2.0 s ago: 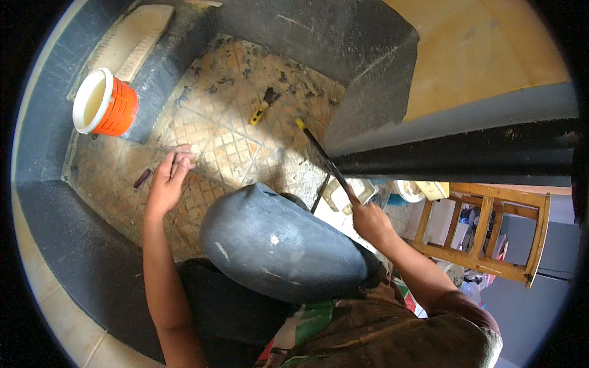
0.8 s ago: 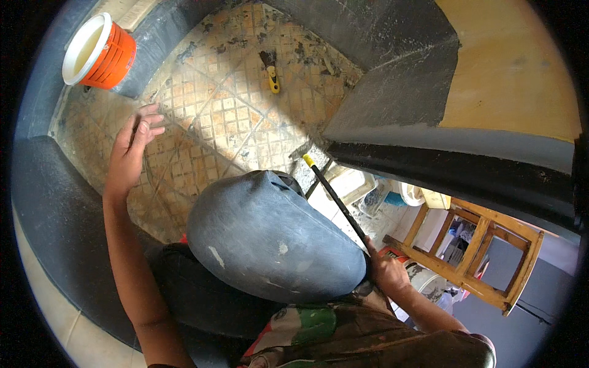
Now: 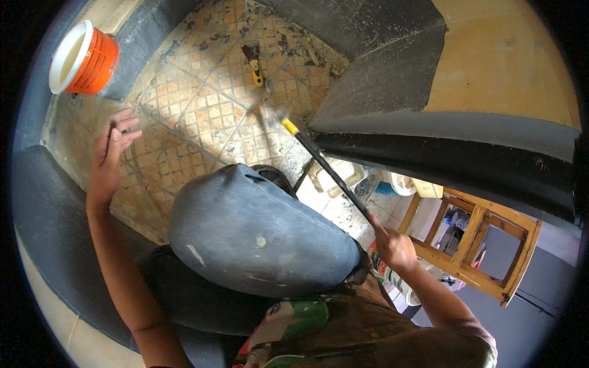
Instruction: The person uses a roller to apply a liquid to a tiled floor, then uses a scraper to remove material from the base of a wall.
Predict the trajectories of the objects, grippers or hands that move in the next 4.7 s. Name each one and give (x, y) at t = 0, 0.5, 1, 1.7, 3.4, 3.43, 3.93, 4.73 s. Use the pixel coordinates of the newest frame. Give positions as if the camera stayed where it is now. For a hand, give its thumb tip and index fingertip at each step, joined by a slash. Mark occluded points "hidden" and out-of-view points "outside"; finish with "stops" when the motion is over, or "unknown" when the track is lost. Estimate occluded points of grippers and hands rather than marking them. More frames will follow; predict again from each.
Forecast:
hammer with long black handle and yellow collar: (325, 166) (335, 207) (327, 193) (338, 214) (339, 204) (341, 206) (338, 210) (333, 200)
left hand: (114, 126)/(130, 112) (113, 130)/(126, 118) (113, 118)/(130, 107) (103, 126)/(119, 114) (99, 144)/(113, 130) (99, 144)/(112, 129) (93, 136)/(109, 123) (93, 138)/(108, 122)
right hand: (383, 239)/(374, 213) (384, 272)/(377, 250) (371, 260)/(365, 241) (387, 274)/(378, 251) (385, 271)/(379, 243) (386, 270)/(380, 242) (384, 270)/(377, 246) (383, 266)/(372, 243)

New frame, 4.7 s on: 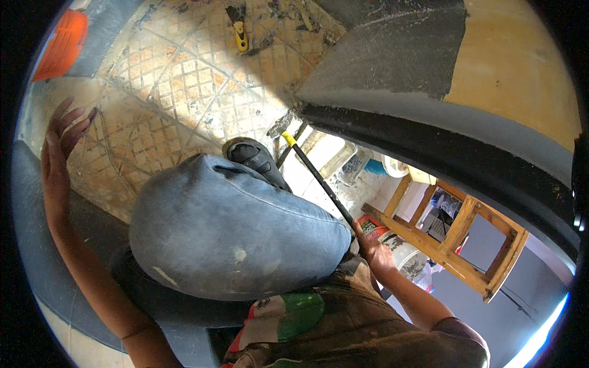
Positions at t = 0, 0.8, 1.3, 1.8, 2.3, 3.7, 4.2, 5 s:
hammer with long black handle and yellow collar: (319, 178) (291, 137) (191, 65) (172, 57) (179, 67) (302, 184) (313, 178) hidden
left hand: (51, 132)/(68, 108) (56, 126)/(71, 104) (60, 127)/(67, 104) (58, 132)/(67, 112) (58, 129)/(64, 108) (67, 112)/(84, 96) (57, 125)/(75, 106) (70, 116)/(83, 99)
right hand: (369, 250)/(360, 226) (349, 206)/(342, 182) (262, 129)/(266, 128) (245, 109)/(254, 118) (257, 113)/(265, 124) (345, 225)/(345, 221) (326, 228)/(326, 226) (236, 21)/(244, 19)

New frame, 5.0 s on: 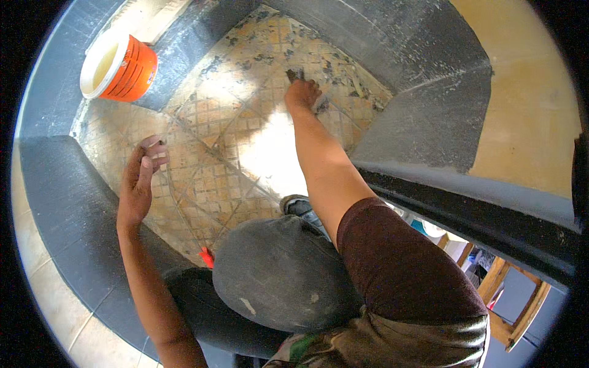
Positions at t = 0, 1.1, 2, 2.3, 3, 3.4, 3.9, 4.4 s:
scraper with yellow and black handle: (297, 85) (313, 129) (339, 160) (329, 161) (335, 151) (339, 125) (314, 126) (219, 97)
left hand: (147, 152)/(159, 139) (130, 160)/(146, 147) (120, 171)/(135, 156) (126, 170)/(140, 155) (128, 167)/(140, 152) (136, 163)/(147, 150) (141, 156)/(146, 137) (118, 181)/(119, 162)
right hand: (294, 85)/(301, 83) (318, 142)/(319, 136) (338, 170)/(340, 168) (332, 170)/(333, 167) (330, 154)/(337, 146) (330, 137)/(335, 127) (313, 136)/(314, 125) (219, 106)/(219, 104)

